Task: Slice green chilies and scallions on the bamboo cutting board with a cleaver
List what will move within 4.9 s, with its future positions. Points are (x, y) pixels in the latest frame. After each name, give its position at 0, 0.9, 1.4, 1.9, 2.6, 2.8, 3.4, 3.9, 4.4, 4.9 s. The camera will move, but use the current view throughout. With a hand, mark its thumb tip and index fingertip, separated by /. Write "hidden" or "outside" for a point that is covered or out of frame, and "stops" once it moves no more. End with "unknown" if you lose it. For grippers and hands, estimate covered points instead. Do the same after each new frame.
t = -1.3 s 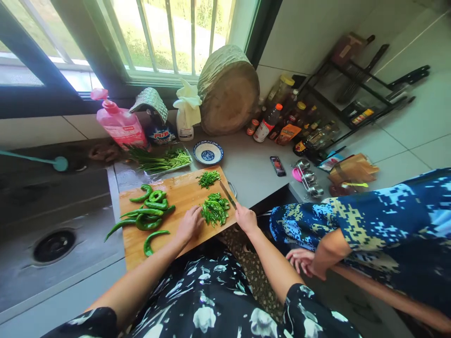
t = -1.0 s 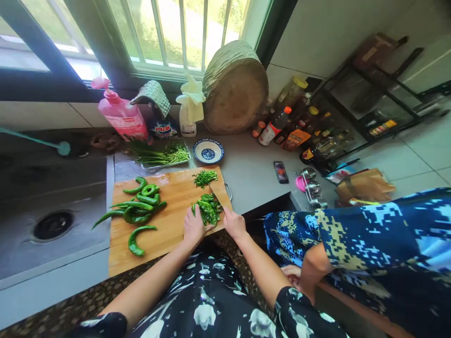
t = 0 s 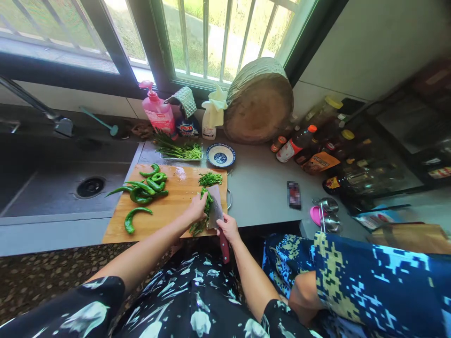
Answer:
cleaver with red handle: (216, 207) (233, 157) (236, 151) (214, 204) (202, 215) (220, 216) (201, 227) (196, 217) (229, 166) (230, 160)
bunch of sliced green chilies: (206, 204) (226, 152) (223, 154) (221, 157) (221, 157) (221, 157) (221, 157) (221, 157) hidden hidden
bunch of sliced green chilies: (197, 225) (197, 225) (197, 225) (197, 225) (198, 221) (198, 221) (198, 218) (204, 209) (229, 160) (228, 154)
left hand: (204, 216)/(208, 193) (223, 161)/(228, 148) unknown
right hand: (218, 221)/(214, 219) (234, 163)/(231, 162) (237, 164)/(233, 162) (223, 210)/(219, 204) (216, 224)/(211, 217) (225, 233)/(225, 224) (198, 246)/(199, 240) (193, 233)/(193, 231) (229, 174)/(227, 172) (231, 166)/(228, 165)

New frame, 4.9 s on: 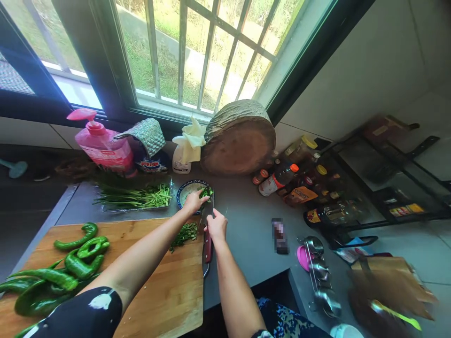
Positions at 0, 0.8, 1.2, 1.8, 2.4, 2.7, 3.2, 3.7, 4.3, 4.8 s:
cleaver with red handle: (209, 208) (215, 203) (218, 199) (221, 203) (162, 277) (153, 283) (146, 296) (178, 288) stops
thick bent green chili: hidden hidden hidden hidden hidden hidden outside (150, 288) (152, 285) (139, 284)
left hand: (208, 197)/(204, 191) (208, 203)/(211, 201) (192, 195)/(193, 191) unknown
right hand: (210, 217)/(206, 215) (217, 212)/(212, 209) (218, 209)/(216, 203) (220, 221)/(224, 213) (174, 305)/(176, 287) (162, 316)/(167, 294) (155, 333)/(159, 309) (188, 320)/(184, 302) (192, 317)/(189, 301) (191, 320)/(187, 305)

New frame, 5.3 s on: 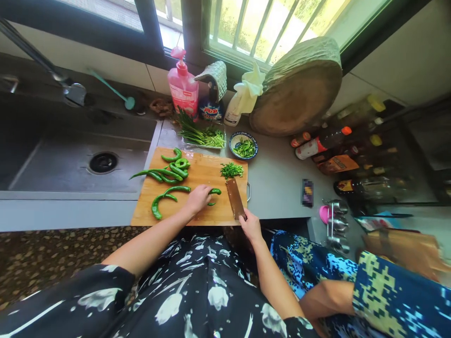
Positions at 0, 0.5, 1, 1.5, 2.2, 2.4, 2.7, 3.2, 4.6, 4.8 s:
cleaver with red handle: (235, 198) (226, 196) (223, 194) (218, 188) (215, 187) (216, 186) (221, 186) (213, 187) stops
left hand: (212, 196)/(214, 191) (219, 200)/(222, 198) (218, 200)/(221, 197) (217, 200)/(221, 197) (215, 200)/(220, 198) (213, 200)/(220, 198) (214, 200)/(219, 197) (213, 200)/(219, 198) (212, 203)/(217, 200) (211, 203)/(216, 200)
right hand: (242, 216)/(240, 210) (236, 213)/(233, 208) (234, 212)/(231, 206) (229, 206)/(227, 201) (226, 203)/(223, 197) (227, 204)/(225, 199) (230, 204)/(228, 196) (228, 208)/(224, 195) stops

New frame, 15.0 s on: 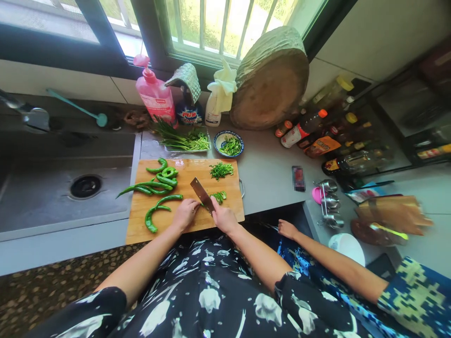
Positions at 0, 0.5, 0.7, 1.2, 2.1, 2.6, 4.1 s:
cleaver with red handle: (202, 194) (199, 193) (201, 197) (198, 192) (203, 203) (211, 195) (212, 197)
thick bent green chili: (209, 205) (207, 205) (209, 205) (220, 196) stops
long slender green chili: (170, 198) (170, 198) (170, 198) (170, 198) (170, 198) (169, 199) (144, 190)
C-shaped green chili: (150, 214) (150, 214) (150, 214) (150, 214) (160, 210) (150, 217) (154, 206)
left hand: (200, 205)/(201, 205) (198, 206)/(202, 205) (198, 206)/(202, 205) (198, 207)/(202, 205) (166, 202)/(166, 199) (151, 208)/(148, 205) (129, 195)/(132, 187)

